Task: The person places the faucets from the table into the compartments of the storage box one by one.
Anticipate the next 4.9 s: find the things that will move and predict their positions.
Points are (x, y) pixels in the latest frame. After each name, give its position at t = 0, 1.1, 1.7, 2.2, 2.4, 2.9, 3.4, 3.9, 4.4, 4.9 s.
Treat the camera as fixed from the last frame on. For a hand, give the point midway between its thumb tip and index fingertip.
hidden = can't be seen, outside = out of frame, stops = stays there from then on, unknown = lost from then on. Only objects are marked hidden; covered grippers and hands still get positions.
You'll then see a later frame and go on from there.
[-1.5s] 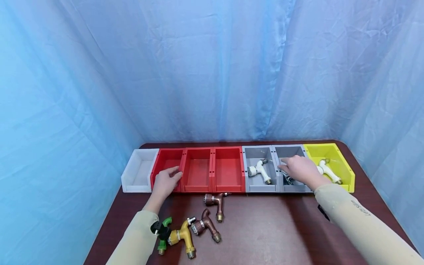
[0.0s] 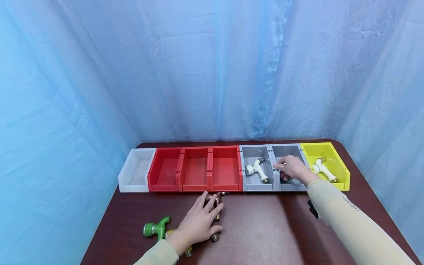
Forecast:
brown faucet with silver nozzle: (217, 202) (228, 204) (230, 205) (231, 206) (230, 206) (230, 198) (226, 188) (223, 179) (223, 173) (225, 166)
left hand: (224, 215) (232, 220) (233, 222) (233, 223) (233, 223) (233, 216) (231, 204) (229, 195) (230, 186) (233, 180)

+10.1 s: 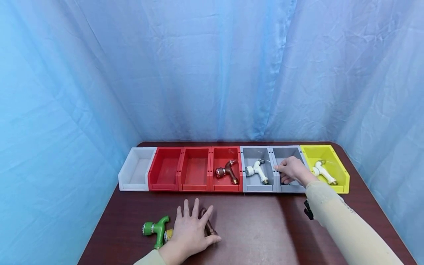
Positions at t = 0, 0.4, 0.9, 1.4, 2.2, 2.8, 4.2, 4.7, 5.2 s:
brown faucet with plain spout: (207, 225) (209, 225) (213, 225) (215, 226) (217, 223) (215, 211) (199, 180) (198, 172) (198, 167)
left hand: (218, 220) (217, 226) (225, 230) (223, 235) (222, 230) (219, 220) (205, 188) (203, 180) (203, 175)

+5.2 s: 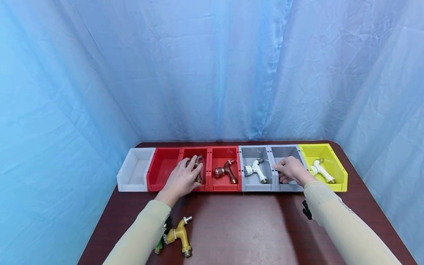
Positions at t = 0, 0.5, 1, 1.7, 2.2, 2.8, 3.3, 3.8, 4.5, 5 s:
left hand: (202, 175) (202, 173) (202, 173) (204, 173) (204, 175) (200, 183) (199, 198) (201, 223) (198, 240) (196, 239)

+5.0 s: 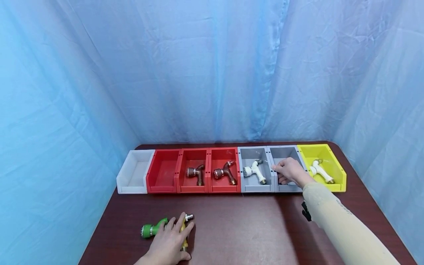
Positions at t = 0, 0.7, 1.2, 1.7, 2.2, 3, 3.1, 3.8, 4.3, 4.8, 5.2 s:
yellow faucet: (183, 233) (183, 228) (182, 226) (182, 216) (175, 203) (163, 185) (161, 184) (159, 176) (161, 170) (163, 167) (164, 166)
left hand: (195, 240) (190, 239) (189, 237) (189, 227) (183, 212) (171, 195) (169, 193) (167, 185) (168, 180) (170, 176) (171, 175)

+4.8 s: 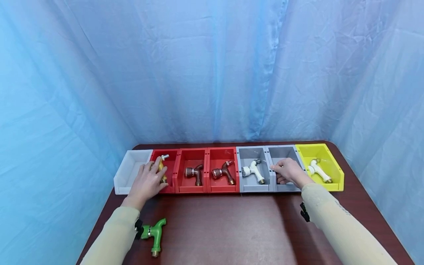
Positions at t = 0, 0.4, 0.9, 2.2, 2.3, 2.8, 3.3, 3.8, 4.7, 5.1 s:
left hand: (168, 176) (170, 175) (170, 175) (172, 175) (172, 175) (172, 176) (169, 180) (166, 189) (165, 211) (169, 223)

